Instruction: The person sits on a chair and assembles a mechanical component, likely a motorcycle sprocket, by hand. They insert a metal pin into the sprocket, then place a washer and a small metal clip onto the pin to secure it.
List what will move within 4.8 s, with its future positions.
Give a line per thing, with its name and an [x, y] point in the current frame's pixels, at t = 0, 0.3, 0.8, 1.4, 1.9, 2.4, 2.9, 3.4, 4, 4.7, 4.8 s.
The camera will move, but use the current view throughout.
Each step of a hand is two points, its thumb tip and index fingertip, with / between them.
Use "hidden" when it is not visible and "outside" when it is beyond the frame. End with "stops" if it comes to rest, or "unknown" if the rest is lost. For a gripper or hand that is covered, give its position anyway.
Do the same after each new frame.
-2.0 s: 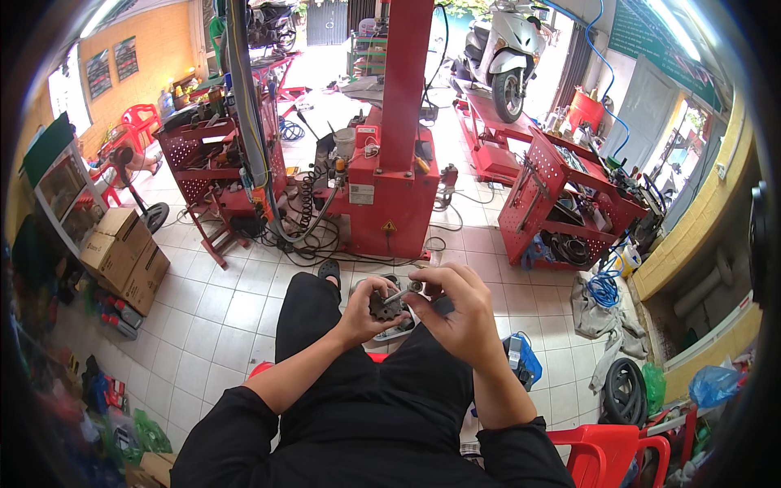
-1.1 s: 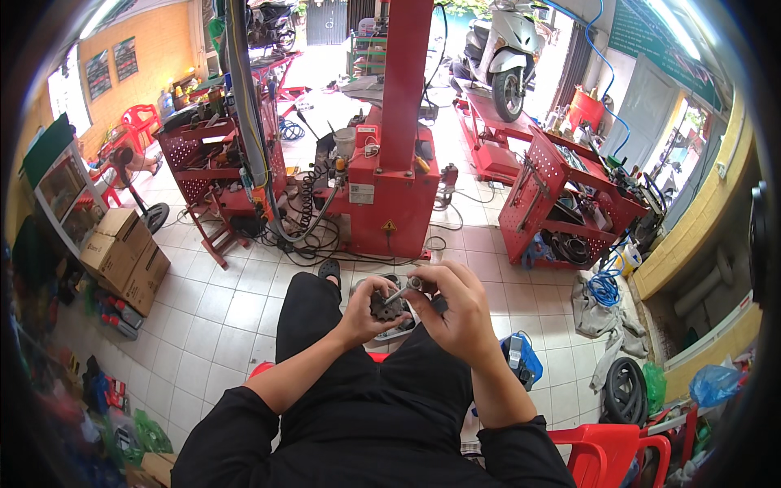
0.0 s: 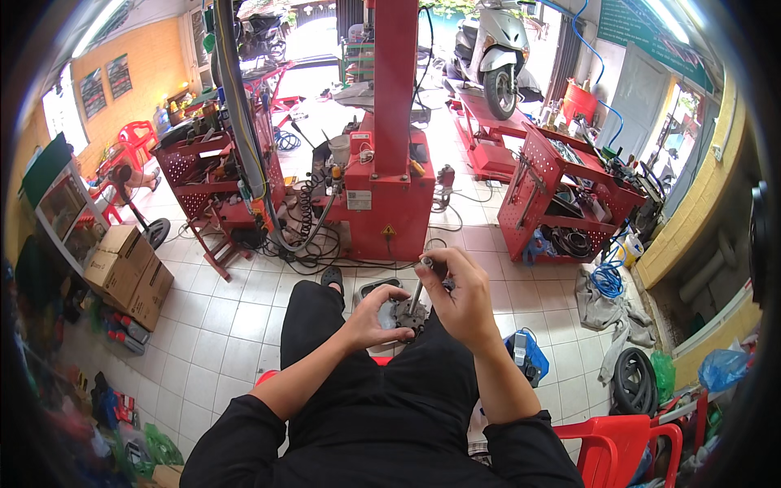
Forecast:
metal connecting rod: [417, 292] [420, 294] [422, 289] [420, 291] [417, 292] [415, 292] [401, 304] [403, 300] [420, 292] stops
left hand: [409, 334]/[406, 296] [405, 335]/[406, 297] [399, 334]/[405, 300] [402, 334]/[403, 299] [397, 334]/[404, 299] [406, 336]/[407, 293] [412, 342]/[405, 295] [415, 347]/[409, 306] [407, 338]/[406, 304] [406, 329]/[396, 317] [407, 333]/[396, 318]

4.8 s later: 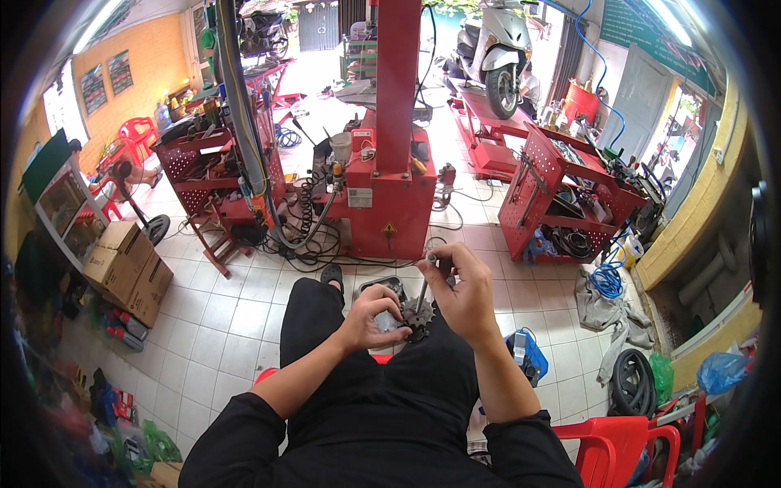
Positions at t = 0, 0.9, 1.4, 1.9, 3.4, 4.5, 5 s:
small toothed metal sprocket: [417, 312] [393, 321] [371, 317] [367, 321] [386, 296] [412, 316] [412, 316]
metal connecting rod: [423, 289] [398, 303] [375, 311] [369, 320] [380, 241] [432, 296] [426, 290]
left hand: [406, 332]/[395, 317] [413, 342]/[406, 307] [391, 333]/[378, 301] [389, 337]/[376, 305] [408, 316]/[401, 279] [425, 337]/[421, 302] [428, 340]/[424, 301]
right hand: [422, 265]/[433, 262] [397, 302]/[403, 287] [375, 322]/[382, 304] [376, 324]/[367, 305] [404, 285]/[403, 255] [443, 286]/[436, 253] [433, 278]/[429, 260]

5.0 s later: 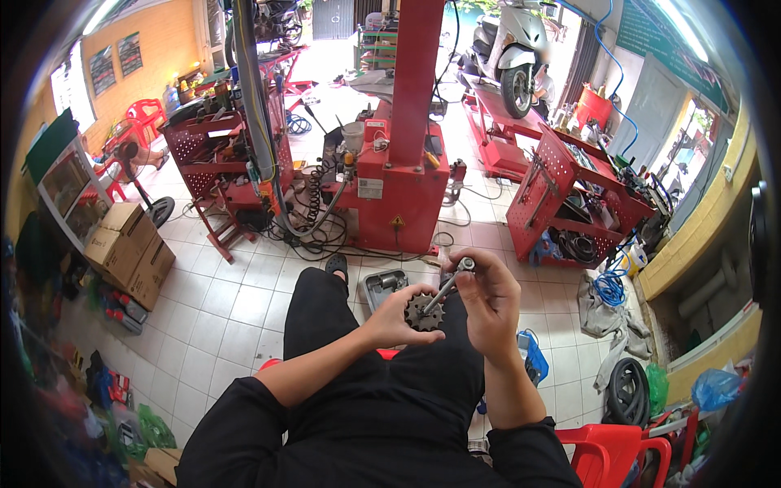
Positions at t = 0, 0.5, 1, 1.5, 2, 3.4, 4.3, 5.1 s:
left hand: [440, 338]/[438, 297] [414, 302]/[424, 300] [422, 298]/[430, 294] [415, 294]/[412, 298] [421, 296]/[424, 295] [417, 293]/[423, 298] [410, 287]/[413, 300] [418, 293]/[426, 296]

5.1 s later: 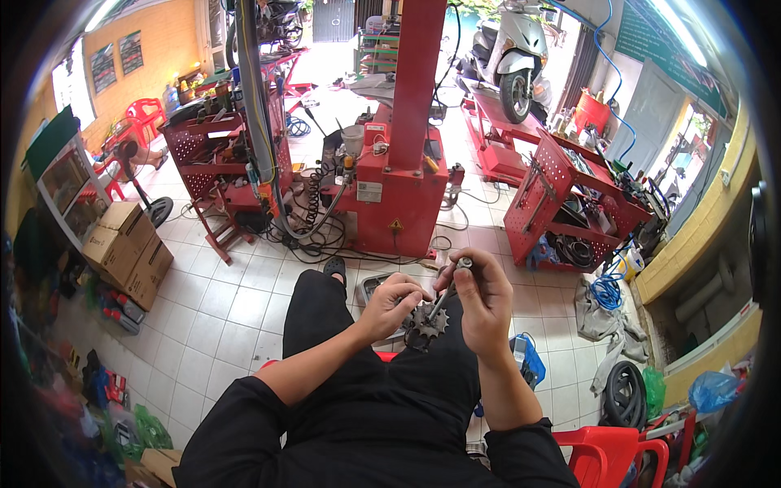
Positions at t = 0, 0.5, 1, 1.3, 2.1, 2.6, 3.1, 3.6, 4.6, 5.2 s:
small toothed metal sprocket: [430, 320] [434, 320] [441, 329] [439, 329] [445, 327] [442, 330] [443, 329] [440, 331] [441, 332] [427, 333]
metal connecting rod: [444, 295] [447, 295] [454, 309] [451, 311] [459, 309] [455, 313] [455, 313] [452, 316] [454, 317] [444, 313]
left hand: [418, 296]/[426, 299] [409, 291]/[413, 296] [424, 312]/[436, 309] [421, 306]/[423, 315] [426, 315]/[434, 311] [405, 310]/[399, 315] [427, 323]/[438, 312] [408, 305]/[403, 311] [406, 306]/[403, 316] [432, 358]/[443, 323]
right hand: [457, 273]/[452, 255] [461, 271]/[456, 255] [480, 270]/[461, 266] [478, 272]/[462, 266] [491, 270]/[472, 265] [486, 269]/[466, 268] [487, 274]/[468, 268] [481, 274]/[461, 276] [488, 277]/[467, 281] [465, 290]/[441, 282]

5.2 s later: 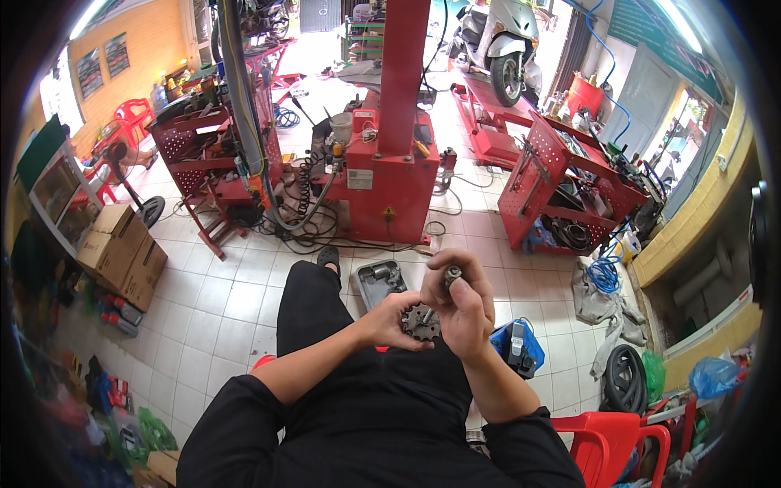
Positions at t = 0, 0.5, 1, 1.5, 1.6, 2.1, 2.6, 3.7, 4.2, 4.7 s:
left hand: [427, 348]/[437, 311] [424, 355]/[439, 313] [415, 320]/[430, 300] [414, 308]/[429, 300] [416, 313]/[431, 305] [416, 308]/[426, 308] [414, 301]/[427, 300] [419, 306]/[433, 300] [402, 284]/[402, 303] [418, 311]/[434, 298]
right hand: [456, 278]/[431, 270] [451, 281]/[428, 288] [472, 269]/[452, 283] [464, 279]/[444, 291] [465, 278]/[442, 286] [472, 272]/[452, 287] [472, 275]/[449, 290] [477, 272]/[453, 283] stops

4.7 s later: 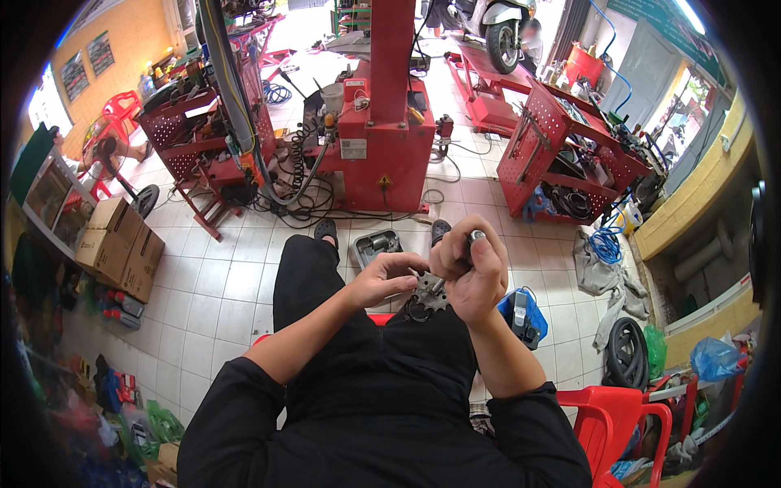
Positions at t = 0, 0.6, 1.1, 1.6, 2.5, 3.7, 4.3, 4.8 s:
left hand: [416, 282]/[432, 268] [410, 270]/[423, 261] [415, 277]/[431, 266] [394, 261]/[399, 265] [408, 278]/[411, 276] [410, 274]/[421, 261] [409, 275]/[418, 271] [409, 282]/[424, 263]

